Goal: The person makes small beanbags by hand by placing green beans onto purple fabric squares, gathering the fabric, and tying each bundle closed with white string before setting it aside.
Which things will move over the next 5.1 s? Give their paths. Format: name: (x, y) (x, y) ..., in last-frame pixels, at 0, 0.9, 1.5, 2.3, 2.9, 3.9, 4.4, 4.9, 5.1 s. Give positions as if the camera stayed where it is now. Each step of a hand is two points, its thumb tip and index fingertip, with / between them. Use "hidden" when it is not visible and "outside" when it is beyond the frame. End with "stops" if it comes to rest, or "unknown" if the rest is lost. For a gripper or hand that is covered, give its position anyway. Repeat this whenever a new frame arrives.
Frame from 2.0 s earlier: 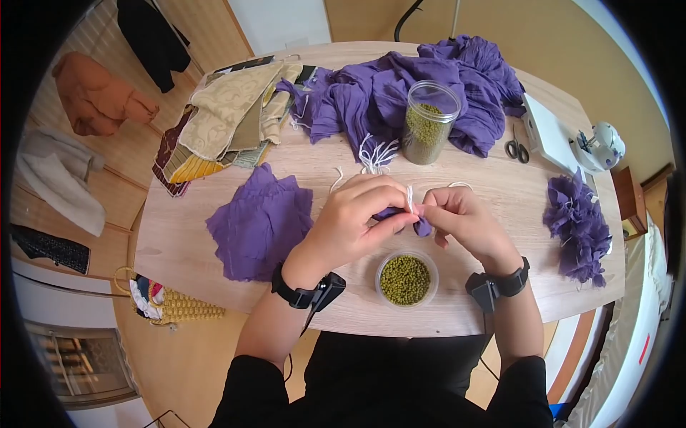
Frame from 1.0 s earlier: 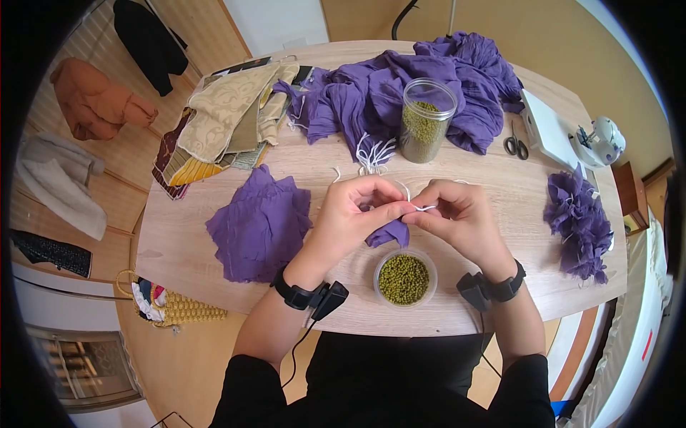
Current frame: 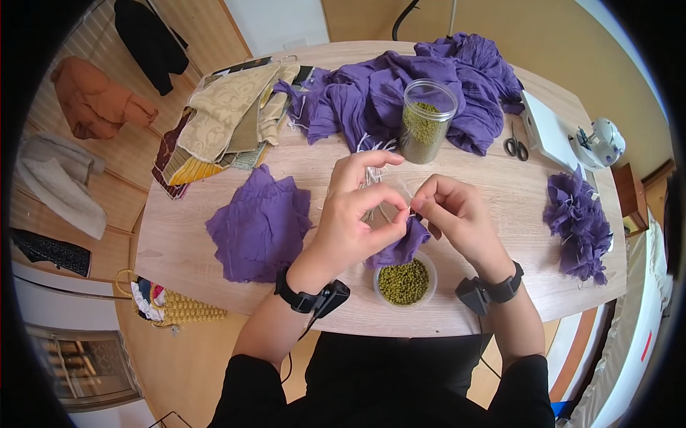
purple fabric bundle: (402, 243) (400, 227) (405, 233) (400, 224) (403, 228) (415, 204) (618, 275) (596, 274) (601, 285)
white string: (411, 212) (410, 200) (412, 200) (404, 197) (404, 197) (397, 198) hidden hidden hidden
left hand: (399, 208)/(399, 206) (398, 199)/(395, 192) (401, 204)/(396, 195) (400, 204)/(393, 193) (392, 197)/(387, 194) (384, 182)/(386, 187) (385, 184)/(387, 190) (379, 182)/(382, 184) (375, 183)/(377, 187)
right hand: (416, 203)/(414, 209) (419, 197)/(411, 202) (420, 194)/(413, 200) (414, 202)/(413, 197) (417, 198)/(416, 194) (423, 220)/(424, 199) (605, 275)/(605, 266) (600, 253)/(603, 248) (538, 228)/(536, 226)

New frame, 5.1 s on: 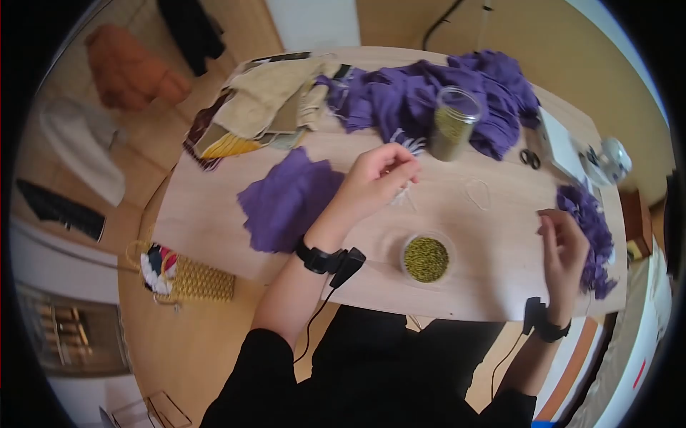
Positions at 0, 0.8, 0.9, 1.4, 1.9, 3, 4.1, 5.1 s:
purple fabric square: (287, 200) (287, 200) (296, 197) (297, 197) (359, 147) (492, 155) (420, 174) (424, 178)
left hand: (413, 165)/(413, 170) (306, 240)/(305, 224) (310, 239)/(309, 223) (310, 224)/(306, 219) (349, 135)/(347, 135) (406, 130)/(444, 145) (395, 150)/(425, 142) (400, 151)/(429, 147)
right hand: (547, 218)/(544, 217) (461, 188)/(454, 200) (464, 186)/(456, 198) (463, 187)/(455, 199) (467, 189)/(461, 179) (477, 177)/(479, 164) (433, 269)/(430, 255) (434, 268)/(431, 265)

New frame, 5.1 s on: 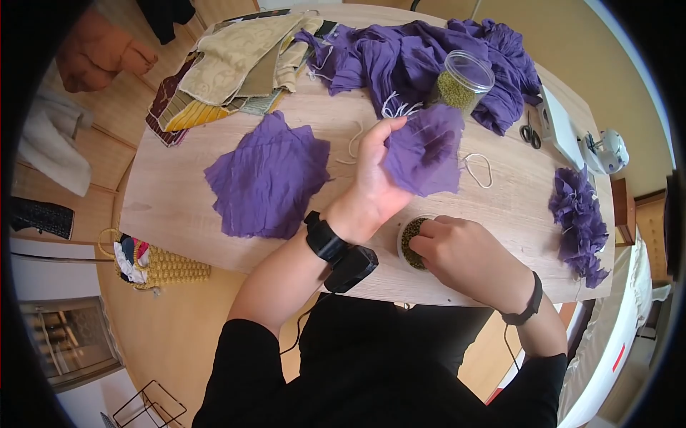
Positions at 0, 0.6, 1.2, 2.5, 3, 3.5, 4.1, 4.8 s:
purple fabric square: (426, 151) (425, 150) hidden (427, 172) (429, 162) (432, 159) (428, 166) (420, 167)
right hand: (435, 257)/(433, 253) (429, 256)/(432, 252) (434, 250)/(437, 247) (433, 153)/(426, 150) (453, 169)/(444, 160) (426, 251)/(429, 249) (450, 170)/(441, 161) (454, 176)/(450, 162)

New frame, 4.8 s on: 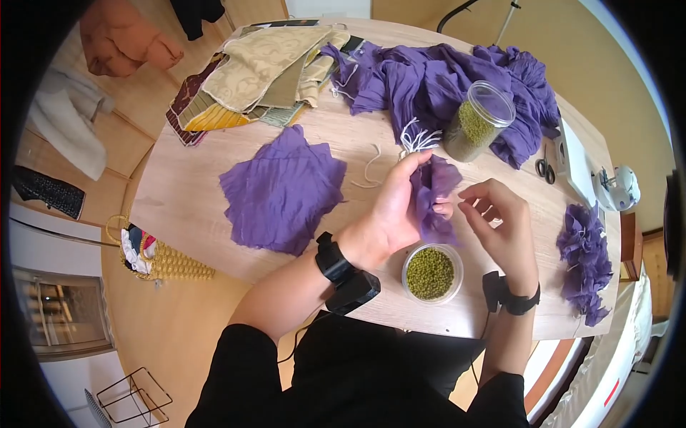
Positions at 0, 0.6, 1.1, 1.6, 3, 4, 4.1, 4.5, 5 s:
purple fabric square: (433, 198) (434, 205) (454, 201) (461, 193) (442, 186) (443, 191) (443, 191) (445, 192) (450, 195)
left hand: (425, 150)/(445, 169) (435, 155)/(452, 177) (450, 158)/(479, 188) (480, 263)/(481, 221) (481, 181)/(500, 182) (480, 178)/(496, 209) (479, 177)/(497, 210) (480, 185)/(496, 216) (485, 191)/(499, 203)
right hand: (466, 210)/(463, 195) (449, 239)/(442, 219) (455, 219)/(459, 214) (469, 210)/(472, 203) (454, 224)/(453, 206) (460, 226)/(443, 221) (459, 225)/(442, 222) (452, 221)/(439, 222) (459, 218)/(443, 220)

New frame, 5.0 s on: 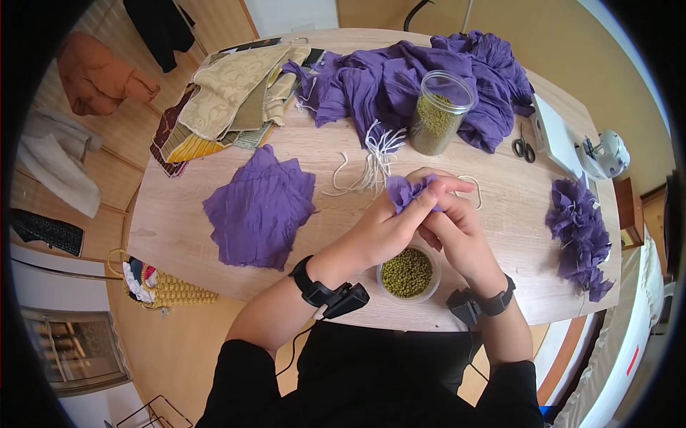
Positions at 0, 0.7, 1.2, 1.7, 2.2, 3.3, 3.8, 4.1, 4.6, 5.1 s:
purple fabric square: (408, 192) (387, 176) (426, 174) (441, 179) (431, 161) (454, 162) (465, 183) (468, 183) (464, 180) (426, 145)
left hand: (439, 181)/(463, 191) (411, 155)/(415, 209) (342, 123)/(366, 167) (440, 197)/(454, 183) (431, 187)/(438, 184) (445, 194)/(453, 183) (444, 195)/(457, 191) (446, 213)/(450, 229) (444, 207)/(447, 230) (418, 163)/(408, 193)
right hand: (422, 212)/(407, 217) (415, 211)/(408, 230) (449, 183)/(447, 214) (457, 187)/(444, 210) (428, 201)/(420, 205) (449, 190)/(425, 185) (451, 201)/(442, 192) (455, 192)/(444, 188) (452, 188)/(441, 189) (476, 189)/(477, 183)

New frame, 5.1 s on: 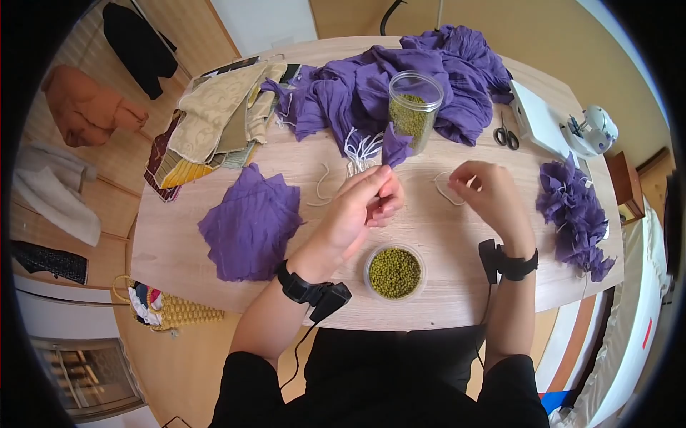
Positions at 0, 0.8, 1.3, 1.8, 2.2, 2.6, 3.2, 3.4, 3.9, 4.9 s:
purple fabric square: (394, 147) (390, 141) (372, 137) (338, 124) (345, 128) (412, 159) (373, 136) (382, 139) (431, 209) (383, 155)
white string: (445, 187) (417, 182) (402, 186) (390, 174) (434, 182) (430, 191) (408, 183) (402, 185) (414, 206) (404, 186)
left hand: (388, 165)/(382, 196) (386, 167)/(392, 195) (374, 164)/(380, 190) (343, 147)/(350, 169) (351, 149)/(360, 172) (403, 182)/(404, 209) (375, 163)/(390, 173) (382, 165)/(400, 172) (407, 219)/(412, 216) (389, 173)/(402, 196)
right hand: (456, 183)/(457, 177) (431, 178)/(428, 182) (414, 191)/(414, 187) (424, 188)/(415, 189) (445, 168)/(436, 174) (435, 181)/(428, 183) (423, 197)/(421, 194) (422, 201)/(419, 195) (425, 203)/(426, 199) (416, 196)/(409, 186)

